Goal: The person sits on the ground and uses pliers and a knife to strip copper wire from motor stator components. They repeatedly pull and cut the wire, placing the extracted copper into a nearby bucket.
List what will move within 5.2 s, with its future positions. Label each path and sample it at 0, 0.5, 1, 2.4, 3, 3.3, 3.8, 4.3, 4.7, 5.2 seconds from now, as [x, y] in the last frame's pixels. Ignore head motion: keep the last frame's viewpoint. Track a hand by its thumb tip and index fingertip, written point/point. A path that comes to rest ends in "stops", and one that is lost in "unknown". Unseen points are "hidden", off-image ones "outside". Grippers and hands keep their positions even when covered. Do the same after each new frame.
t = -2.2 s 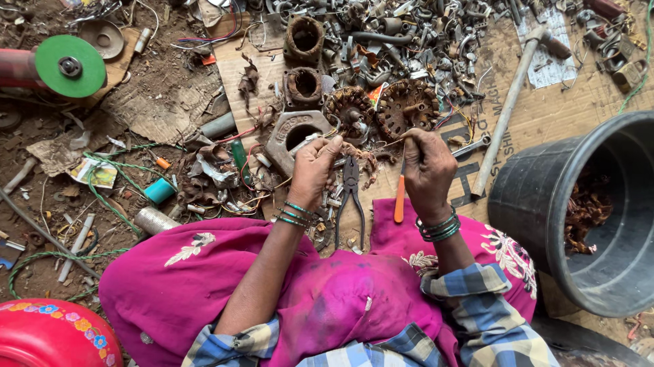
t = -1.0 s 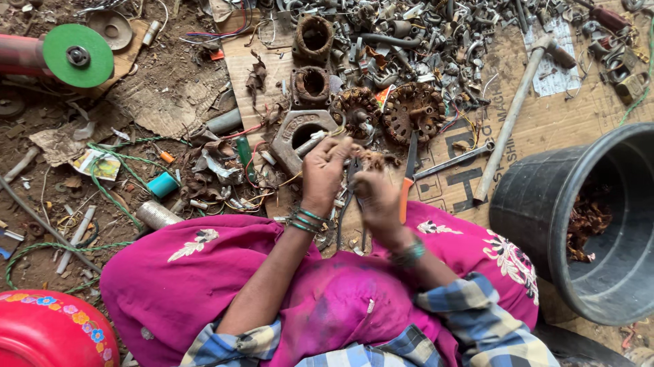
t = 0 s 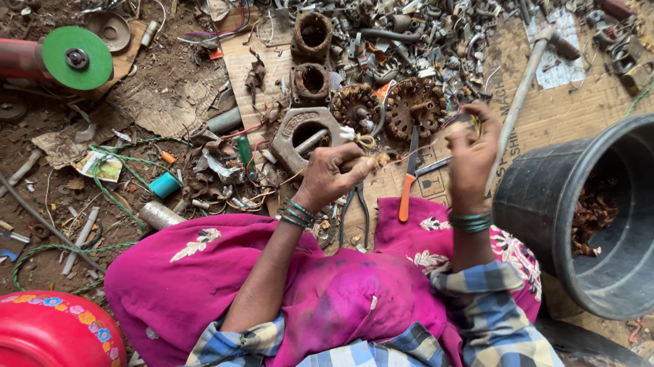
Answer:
tangled copper wire coil bundle: [372, 155] [380, 147] [386, 154] [370, 149] [377, 147] [383, 152] [381, 151] [375, 150] [375, 150] [369, 155]
left hand: [370, 159]/[361, 164] [367, 160]/[362, 148] [365, 160]/[371, 151] [361, 167]/[355, 160] [371, 164]/[362, 157] [365, 168]/[371, 152] [371, 174]/[370, 158] [361, 164]/[363, 152] [364, 166]/[363, 155] [375, 181]/[364, 158]
right hand: [459, 126]/[469, 108] [403, 153]/[408, 127] [413, 156]/[401, 143] [370, 159]/[374, 152] [403, 145]/[398, 137] [403, 142]/[395, 141] [401, 147]/[392, 137] [386, 157]/[383, 140] [386, 159]/[382, 137] [384, 161]/[376, 138]

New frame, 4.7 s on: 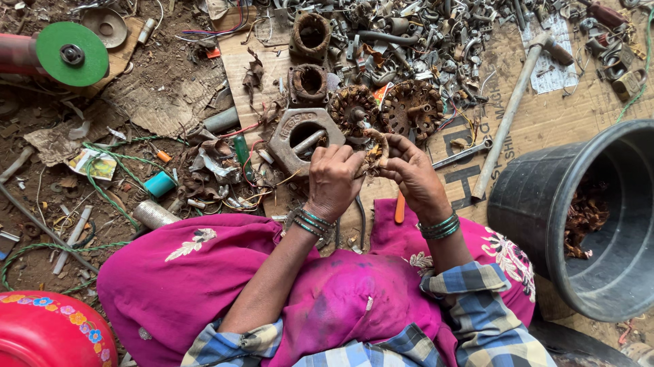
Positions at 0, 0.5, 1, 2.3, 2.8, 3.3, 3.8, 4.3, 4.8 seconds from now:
tangled copper wire coil bundle: [374, 151] [368, 156] [370, 149] [355, 159] [357, 161] [346, 160] [370, 151] [364, 148] [367, 155]
left hand: [363, 167]/[362, 156] [374, 182]/[363, 159] [368, 155]/[370, 156] [340, 138]/[355, 150] [347, 142]/[356, 158] [337, 139]/[348, 153] [360, 161]/[368, 155] [364, 168]/[372, 160] [368, 178]/[363, 154]
right hand: [385, 161]/[381, 138] [383, 162]/[376, 140] [381, 153]/[377, 135] [372, 164]/[379, 154] [384, 157]/[378, 143] [369, 170]/[364, 158] [407, 140]/[396, 133] [372, 158]/[373, 143] [384, 154]/[385, 150]

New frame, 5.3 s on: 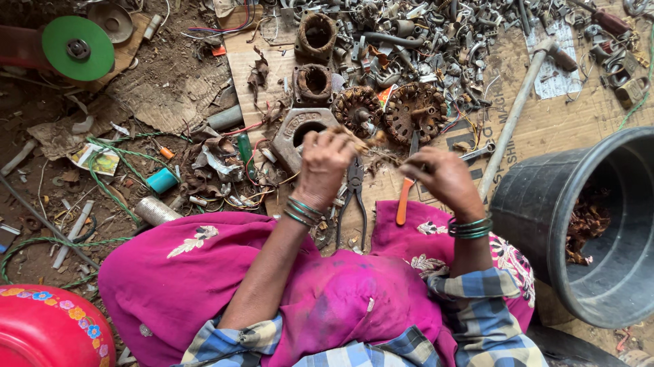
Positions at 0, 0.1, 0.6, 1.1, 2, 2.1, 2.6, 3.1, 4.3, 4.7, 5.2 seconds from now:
tangled copper wire coil bundle: [357, 145] [356, 137] [367, 140] [362, 140] [373, 151] [374, 150] [385, 153] [350, 159] [361, 152] [361, 147] [397, 172]
left hand: [353, 149]/[354, 142] [343, 144]/[346, 135] [359, 154]/[359, 139] [345, 149]/[348, 141] [363, 159]/[357, 148] [365, 157]/[357, 147] [384, 166]/[379, 150] [334, 160]/[329, 159] [343, 159]/[342, 161] [345, 155]/[340, 155] [378, 184]/[381, 168]
right hand: [404, 167]/[407, 162] [417, 155]/[418, 150] [396, 148]/[389, 145] [419, 148]/[411, 150] [451, 137]/[444, 143] [451, 144]/[442, 152] [392, 156]/[393, 159] [352, 181]/[346, 183] [389, 160]/[378, 156] [378, 160]/[370, 161] [413, 147]/[416, 139]

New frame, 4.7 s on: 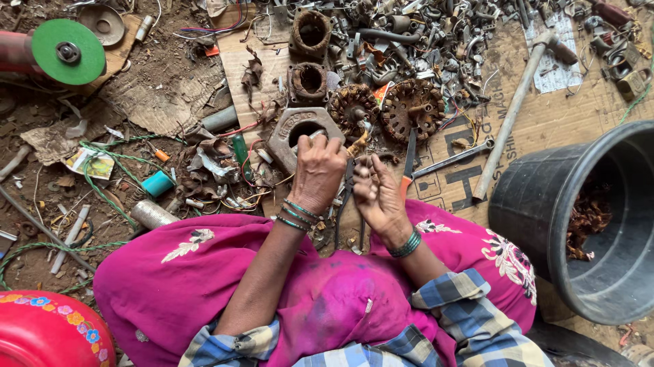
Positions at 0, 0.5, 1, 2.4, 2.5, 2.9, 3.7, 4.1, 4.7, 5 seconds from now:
tangled copper wire coil bundle: [357, 148] [392, 172] [370, 146] [359, 171] [360, 170] [358, 172] [361, 171] [357, 161] [371, 165] [377, 184]
left hand: [341, 156]/[336, 157] [373, 185]/[377, 169] [361, 157]/[357, 140] [355, 153]/[360, 168] [349, 153]/[359, 166] [347, 147]/[358, 160] [351, 151]/[359, 167] [346, 152]/[350, 159] [351, 162]/[363, 160] [362, 176]/[372, 182]
right hand: [374, 160]/[366, 162] [409, 147]/[411, 140] [389, 184]/[384, 182] [390, 146]/[390, 139] [388, 150]/[385, 141] [367, 167]/[376, 155] [353, 178]/[357, 169] [382, 164]/[376, 161] [405, 166]/[416, 150] [376, 184]/[381, 163]

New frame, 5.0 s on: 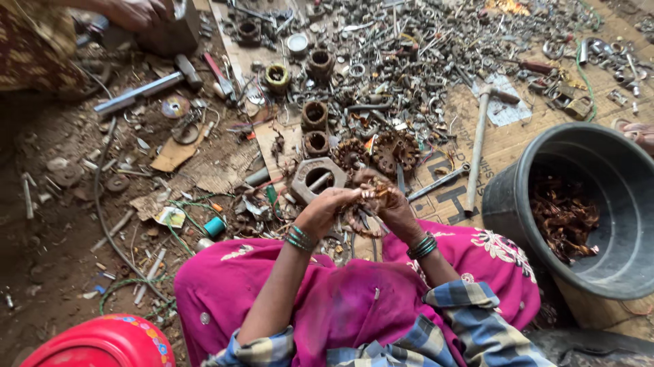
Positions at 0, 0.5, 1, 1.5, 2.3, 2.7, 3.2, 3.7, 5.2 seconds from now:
tangled copper wire coil bundle: [370, 200] [356, 169] [389, 194] [400, 210] [376, 183] [396, 188] [352, 181] [391, 210] [366, 166]
left hand: [356, 191]/[365, 196] [362, 186]/[362, 180] [377, 210]/[377, 198] [382, 219]/[384, 209] [369, 192]/[364, 190] [378, 199]/[372, 188] [352, 189]/[342, 183] [376, 212]/[378, 200] [353, 174]/[353, 162]
right hand: [370, 202]/[372, 185] [415, 209]/[411, 203] [421, 179]/[421, 172] [412, 201]/[408, 194] [397, 192]/[398, 189] [406, 191]/[401, 187] [394, 217]/[393, 215] [424, 165]/[426, 162] [350, 189]/[345, 181]

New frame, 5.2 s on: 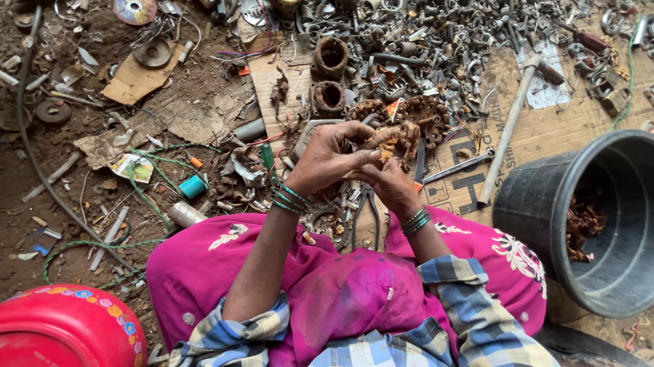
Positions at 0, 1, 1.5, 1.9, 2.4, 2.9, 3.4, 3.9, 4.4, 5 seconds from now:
tangled copper wire coil bundle: [388, 143] [361, 107] [347, 99] [347, 105] [344, 112] [349, 114] [378, 135] [381, 144] [388, 151] [375, 138]
small copper wire piece: hidden [540, 154] outside hidden hidden hidden hidden hidden hidden hidden
left hand: [377, 155]/[377, 138] [341, 112]/[339, 98] [341, 110]/[337, 100] [346, 117]/[341, 105] [348, 123]/[342, 113] [350, 127]/[346, 117] [366, 141]/[372, 130] [376, 154]/[381, 140] [379, 153]/[380, 139] [374, 147]/[374, 133]
right hand: [364, 166]/[358, 155] [554, 162]/[560, 159] [641, 206]/[647, 197] [405, 187]/[395, 180] [347, 216]/[338, 209] [480, 183]/[480, 176] [508, 164]/[511, 155] [384, 161]/[388, 152] [418, 162]/[409, 157] [422, 166]/[396, 158]

